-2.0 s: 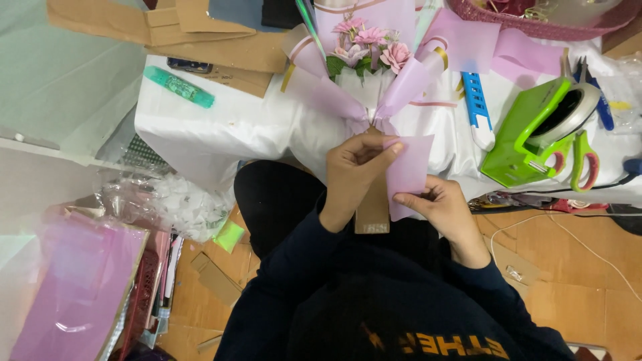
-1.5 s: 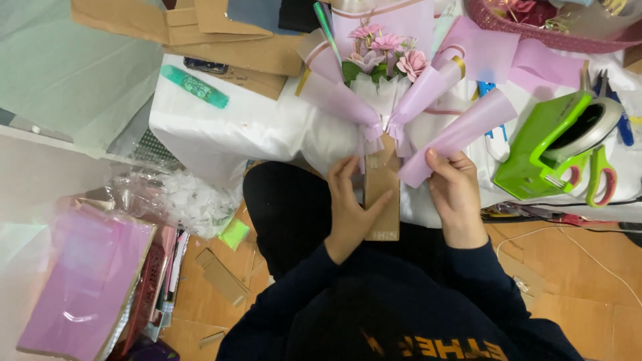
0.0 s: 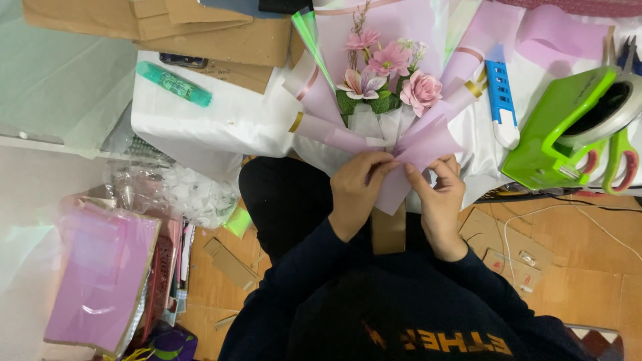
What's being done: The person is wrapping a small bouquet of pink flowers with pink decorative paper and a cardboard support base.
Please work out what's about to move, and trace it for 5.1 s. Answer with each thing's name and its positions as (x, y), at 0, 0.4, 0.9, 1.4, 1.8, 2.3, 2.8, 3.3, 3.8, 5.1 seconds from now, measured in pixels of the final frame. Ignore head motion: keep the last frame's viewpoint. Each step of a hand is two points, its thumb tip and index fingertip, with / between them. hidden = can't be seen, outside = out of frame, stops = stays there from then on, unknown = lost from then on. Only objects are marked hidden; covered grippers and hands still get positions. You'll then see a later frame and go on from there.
small pink wrapping paper sheet: (417, 160) (423, 160) (411, 158) (405, 174) (421, 176) (420, 174) (444, 179) (434, 192) (438, 190) (424, 223)
left hand: (395, 157)/(392, 152) (397, 170)/(389, 159) (381, 168)/(376, 163) (404, 174)/(388, 143) (420, 161)/(417, 148) (416, 157)/(416, 142) (415, 196)/(415, 177) (404, 192)/(409, 186) stops
right hand: (407, 167)/(411, 164) (410, 171)/(414, 163) (401, 160)/(406, 152) (395, 180)/(402, 172) (398, 195)/(403, 181) (395, 196)/(401, 181) (422, 196)/(428, 182) (396, 199)/(412, 187) (409, 200)/(417, 185) (410, 195)/(411, 193)

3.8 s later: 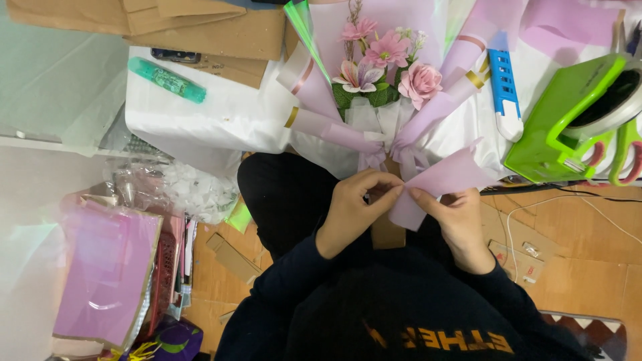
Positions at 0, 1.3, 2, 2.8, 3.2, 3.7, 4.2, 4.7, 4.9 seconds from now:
small pink wrapping paper sheet: (437, 185) (423, 218) (445, 211) (469, 183) (467, 175) (448, 214) (454, 207) (450, 187) (449, 182)
left hand: (401, 190)/(404, 181) (399, 186)/(403, 183) (405, 186)/(407, 179) (411, 196)/(417, 186) (410, 192)/(412, 185) (411, 183)/(411, 176) (407, 190)/(411, 181) (410, 186)/(408, 167) (406, 185)/(407, 168)
right hand: (408, 195)/(416, 180) (409, 190)/(410, 188) (414, 191)/(417, 185) (418, 192)/(427, 187) (406, 193)/(415, 186) (411, 192)/(417, 186) (414, 191)/(418, 200) (415, 184)/(429, 180) (416, 197)/(452, 180)

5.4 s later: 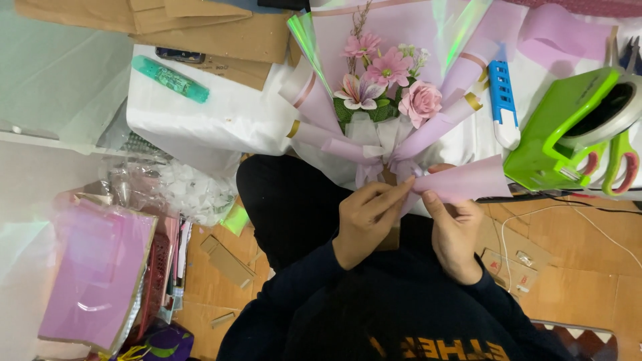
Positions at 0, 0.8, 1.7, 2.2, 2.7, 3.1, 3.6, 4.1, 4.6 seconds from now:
small pink wrapping paper sheet: (455, 183) (443, 177) (434, 180) (418, 158) (414, 154) (412, 148) (410, 149) (412, 147) (429, 184)
left hand: (400, 190)/(412, 181) (401, 187)/(397, 171) (392, 197)/(394, 185) (383, 180)/(383, 174) (379, 170)/(384, 164) (381, 168)/(386, 161) (379, 165)/(385, 160) (381, 163)/(384, 157) (392, 190)/(390, 177)
right hand: (421, 191)/(420, 187) (406, 204)/(433, 177) (392, 195)/(395, 189) (407, 173)/(416, 179) (397, 171)/(408, 174) (396, 168)/(411, 171) (400, 165)/(412, 167) (404, 162)/(411, 168) (397, 186)/(400, 186)

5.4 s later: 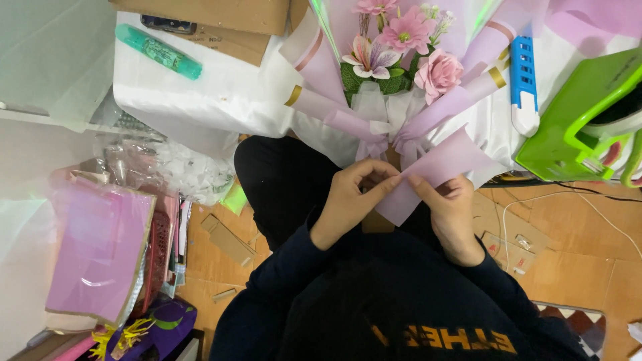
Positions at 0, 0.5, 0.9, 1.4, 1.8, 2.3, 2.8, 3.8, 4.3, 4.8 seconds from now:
small pink wrapping paper sheet: (433, 172) (424, 184) (430, 187) (429, 173) (427, 175) (422, 179) (422, 193) (427, 207) (428, 166) (435, 159)
right hand: (411, 177)/(418, 168) (417, 172)/(429, 160) (443, 156)/(459, 152) (408, 180)/(417, 168) (404, 180)/(412, 172) (402, 174)/(412, 176) (403, 179)/(409, 177) (409, 178)/(411, 175) (410, 175)/(416, 167) (412, 177)/(419, 165)

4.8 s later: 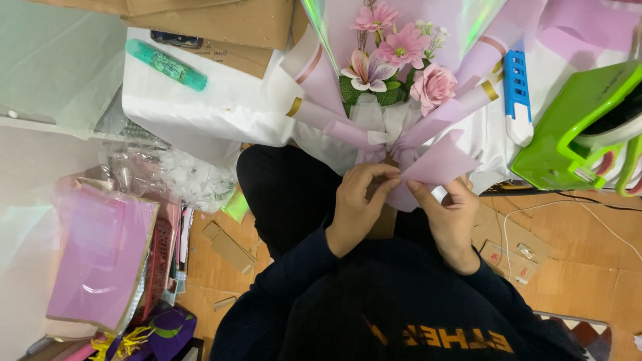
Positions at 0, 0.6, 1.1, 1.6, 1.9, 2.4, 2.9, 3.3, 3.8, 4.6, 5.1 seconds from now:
small pink wrapping paper sheet: (433, 167) (442, 168) (428, 181) (443, 186) (444, 200) (453, 179) (444, 167) (439, 171) (438, 172) (431, 170) (418, 188)
left hand: (397, 178)/(397, 173) (405, 185)/(404, 169) (403, 183)/(399, 174) (406, 188)/(405, 178) (403, 188)/(408, 179) (410, 194)/(413, 180) (402, 183)/(404, 172) (398, 180)/(406, 172) (403, 181)/(404, 167) (399, 188)/(399, 176) (396, 178)/(398, 170)
right hand: (411, 185)/(419, 173) (416, 185)/(425, 172) (410, 187)/(424, 180) (404, 190)/(411, 187) (404, 189)/(418, 188) (409, 197)/(418, 185) (415, 187)/(428, 171) (418, 180)/(414, 170) (416, 189)/(427, 161) (400, 189)/(410, 173) (401, 182)/(408, 179)

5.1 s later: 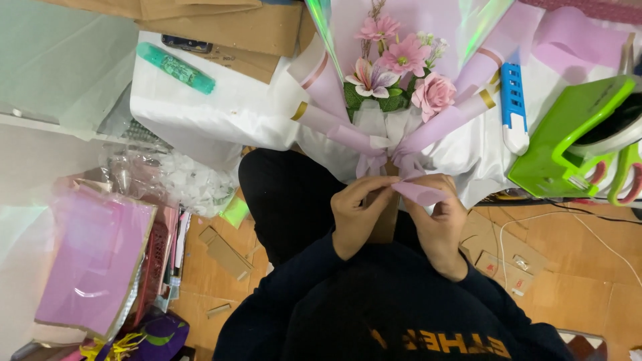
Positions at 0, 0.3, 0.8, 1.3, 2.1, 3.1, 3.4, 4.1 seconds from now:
small pink wrapping paper sheet: (416, 193) (415, 179) (417, 168) (424, 197) (442, 186) (426, 179) stops
left hand: (395, 183)/(397, 175) (395, 181)/(395, 174) (395, 178)/(394, 171) (397, 180)/(397, 172) (407, 195)/(404, 175) (391, 182)/(394, 166) (390, 181)/(399, 168) (395, 183)/(393, 165)
right hand: (400, 187)/(406, 185) (398, 181)/(406, 180) (397, 179)/(407, 175) (399, 182)/(402, 180) (406, 186)/(410, 181) (410, 174)/(412, 167) (409, 180)/(411, 171) (393, 190)/(420, 164)

